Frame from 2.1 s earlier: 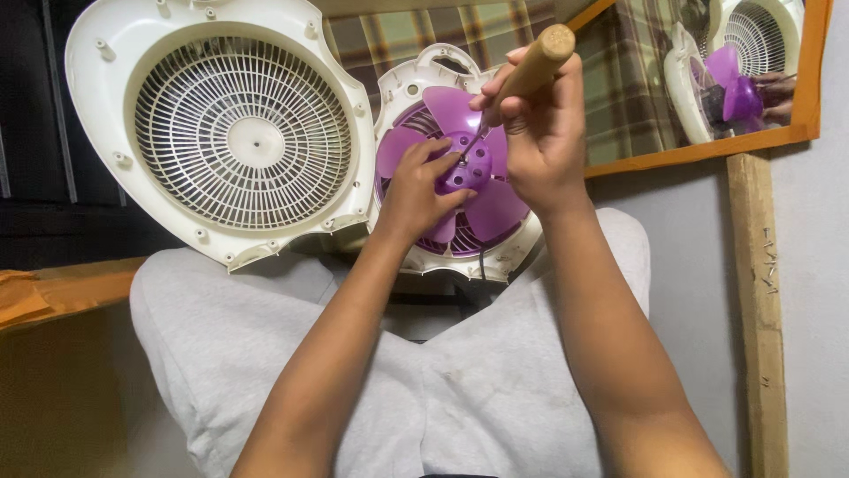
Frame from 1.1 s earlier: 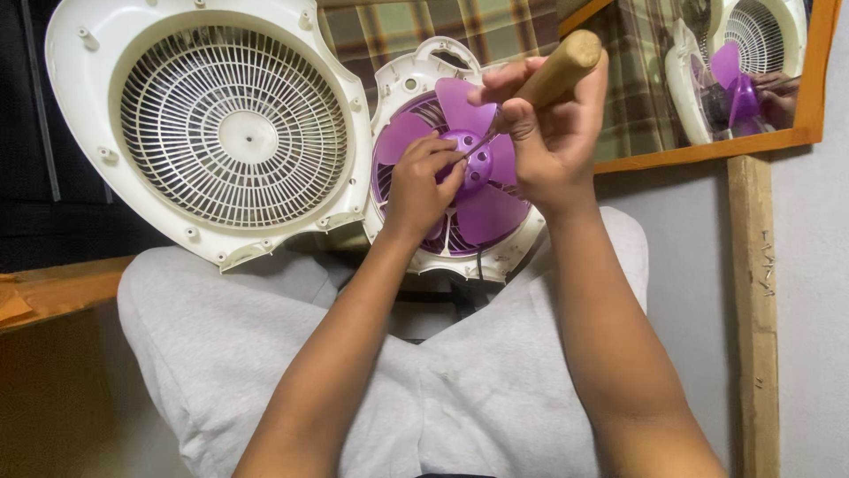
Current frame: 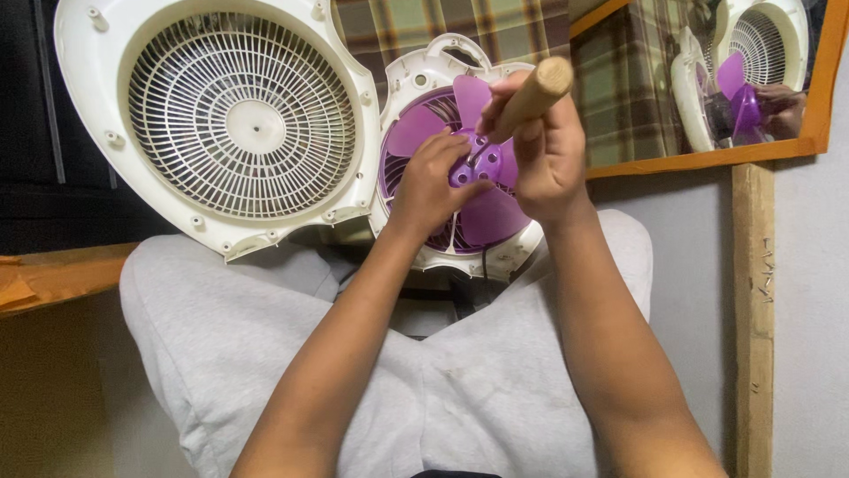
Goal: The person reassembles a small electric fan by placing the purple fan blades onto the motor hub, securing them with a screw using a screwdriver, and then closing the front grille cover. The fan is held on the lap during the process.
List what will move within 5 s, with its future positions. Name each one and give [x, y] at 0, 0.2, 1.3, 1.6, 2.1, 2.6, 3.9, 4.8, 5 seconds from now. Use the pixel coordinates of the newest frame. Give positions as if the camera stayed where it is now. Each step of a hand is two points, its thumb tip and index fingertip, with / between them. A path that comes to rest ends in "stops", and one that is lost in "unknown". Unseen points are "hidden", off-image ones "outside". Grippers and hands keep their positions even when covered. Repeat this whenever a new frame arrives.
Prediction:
wooden-handled screwdriver: [519, 110] [531, 112] [481, 120] [370, 201] [403, 179] [545, 83] stops
purple fan blades: [472, 161] [475, 160] [474, 161] [478, 141] [479, 128] [515, 190] stops
left hand: [489, 187]/[468, 146] [489, 188]/[469, 145] [483, 188]/[469, 143] [482, 175]/[481, 151] [479, 163]/[482, 151] [485, 127]/[487, 48] [534, 107]/[540, 55] [533, 109]/[538, 60] [532, 109]/[533, 61]
right hand: [524, 120]/[505, 86] [501, 131]/[535, 91] [519, 116]/[496, 86] [426, 219]/[408, 170] [443, 178]/[436, 167] [497, 130]/[500, 116] [488, 137]/[488, 108] [542, 117]/[586, 49] [553, 111]/[616, 25]

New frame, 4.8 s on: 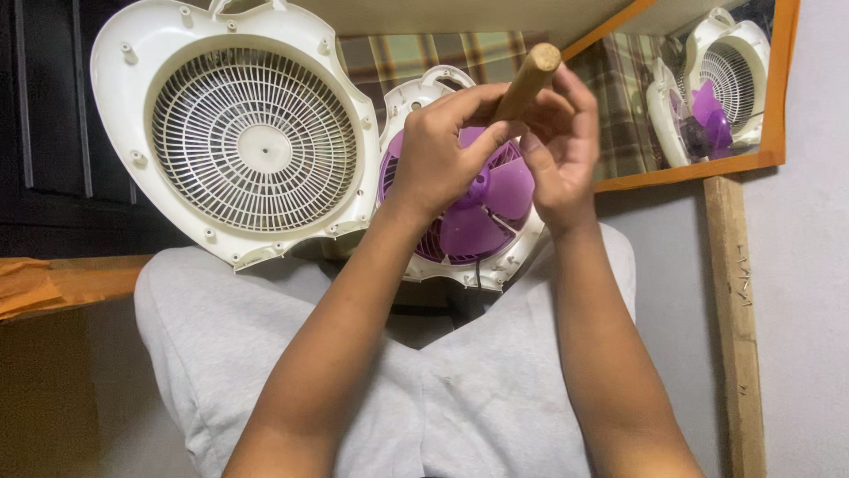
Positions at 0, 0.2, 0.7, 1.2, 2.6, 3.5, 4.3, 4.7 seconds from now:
wooden-handled screwdriver: [515, 101] [515, 100] [513, 103] [517, 102] [520, 118] [518, 122] [510, 118] [512, 114]
left hand: [510, 127]/[511, 85] [508, 127]/[507, 85] [509, 129]/[491, 84] [505, 136]/[479, 65] [511, 160]/[493, 83] [516, 161]/[505, 119] [499, 152]/[507, 109] [505, 144]/[496, 99]
right hand: [517, 133]/[551, 75] [523, 127]/[567, 55] [498, 117]/[526, 72] [491, 114]/[539, 53] [507, 121]/[562, 53] [507, 122]/[565, 65] [541, 111]/[545, 79] [507, 120]/[544, 60]

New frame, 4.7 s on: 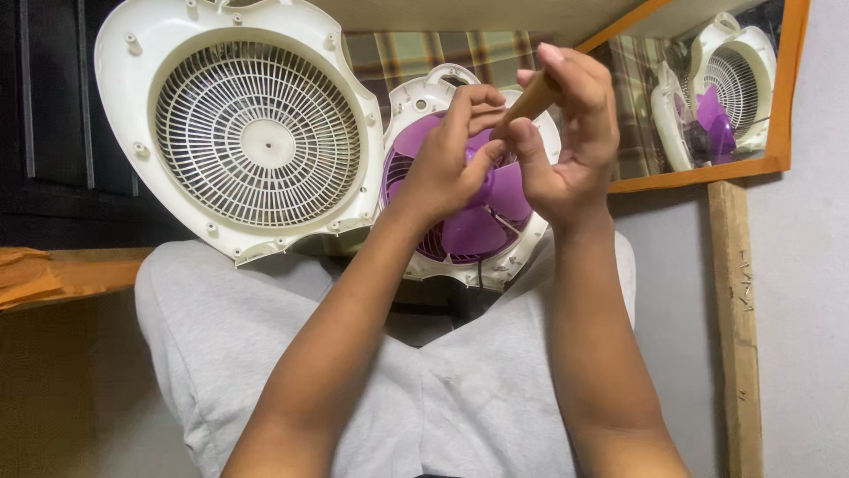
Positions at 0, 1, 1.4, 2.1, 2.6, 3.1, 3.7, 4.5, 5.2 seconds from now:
wooden-handled screwdriver: [517, 114] [523, 110] [525, 103] [515, 108] [517, 115] [508, 120] [501, 132] stops
left hand: [509, 145]/[501, 98] [511, 138]/[505, 80] [517, 140]/[460, 45] [504, 139]/[494, 58] [507, 158]/[500, 104] [465, 203]/[445, 150] [472, 202]/[445, 155] stops
right hand: [513, 121]/[552, 60] [546, 92]/[564, 49] [503, 109]/[548, 57] [520, 100]/[545, 60] [514, 101]/[554, 61] [498, 111]/[543, 73] [511, 115]/[517, 85] [505, 117]/[529, 90] [515, 111]/[532, 81]

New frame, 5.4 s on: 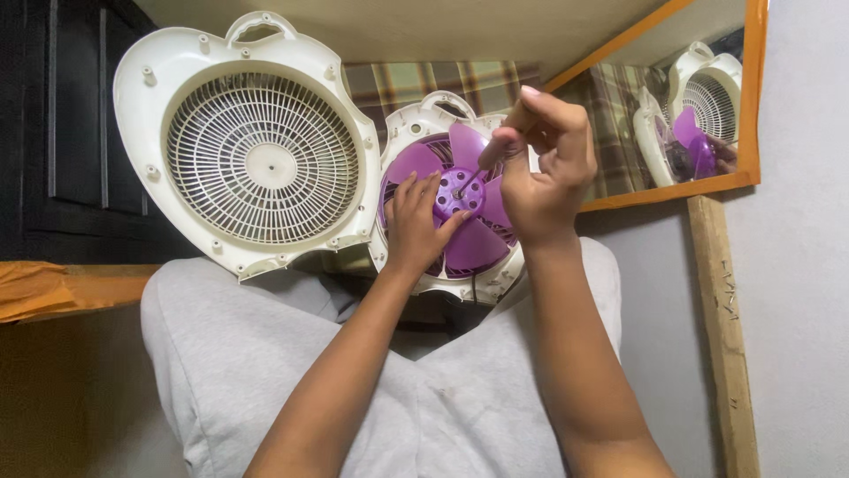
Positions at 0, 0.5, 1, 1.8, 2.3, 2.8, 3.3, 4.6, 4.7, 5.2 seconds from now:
wooden-handled screwdriver: [499, 145] [490, 151] [489, 143] [534, 141] [517, 134] [507, 148] [522, 151] [503, 137] [501, 140] [497, 132]
left hand: [467, 216]/[437, 174] [468, 216]/[436, 175] [466, 215]/[439, 176] [467, 216]/[450, 188] stops
right hand: [496, 130]/[527, 98] [501, 138]/[511, 115] [488, 122]/[516, 93] [514, 149]/[579, 101] [497, 133]/[549, 99] [502, 137]/[549, 118] [511, 152]/[558, 137] [505, 137]/[544, 99] [496, 137]/[538, 103] [496, 128]/[519, 87]

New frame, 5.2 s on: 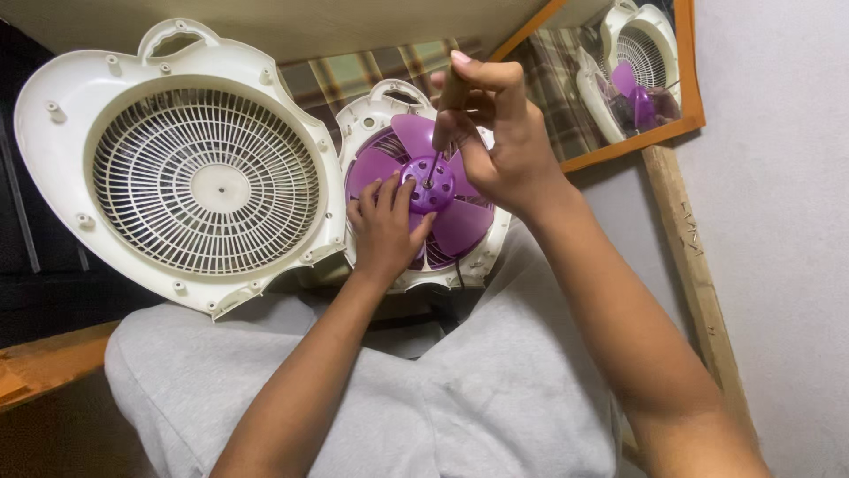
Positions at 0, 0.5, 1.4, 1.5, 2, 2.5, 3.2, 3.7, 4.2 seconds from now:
wooden-handled screwdriver: [446, 122] [462, 140] [571, 171] [601, 168] [541, 145] [517, 140] hidden hidden hidden
left hand: [432, 218]/[410, 181] [431, 219]/[409, 182] [427, 216]/[418, 180] [428, 215]/[422, 179] [434, 217]/[430, 184] [434, 216]/[423, 186] [428, 220]/[415, 183] [423, 185]/[416, 183] [427, 209]/[398, 163]
right hand: [445, 118]/[461, 71] [446, 142]/[489, 106] [619, 162]/[685, 163] [661, 173]/[700, 183] [582, 151]/[562, 159] [541, 152]/[527, 162] [504, 167]/[510, 164] [517, 164]/[514, 167] [464, 172]/[497, 132]

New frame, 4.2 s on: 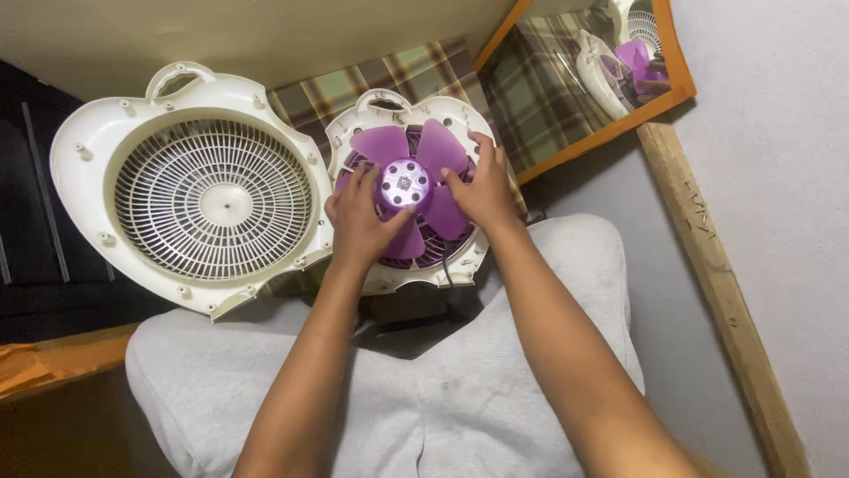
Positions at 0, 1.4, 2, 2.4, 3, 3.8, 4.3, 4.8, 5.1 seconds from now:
white fan grille cover: [225, 206] [225, 206] [227, 205] [228, 205] [243, 146] [367, 188] [433, 194] [437, 190] [439, 186]
left hand: [409, 211]/[378, 170] [410, 221]/[373, 183] [185, 234]/[101, 227] [184, 260]/[104, 255] [258, 225]/[201, 171] [349, 231]/[313, 206] [342, 222]/[322, 205] [358, 208]/[318, 204] [351, 204]/[314, 199]
right hand: [442, 172]/[472, 130] [458, 189]/[467, 158] [451, 183]/[462, 152] [446, 181]/[457, 151] [426, 168]/[436, 144] [477, 156]/[439, 158] [520, 142]/[499, 144] [499, 147]/[495, 152] [492, 145]/[493, 147]

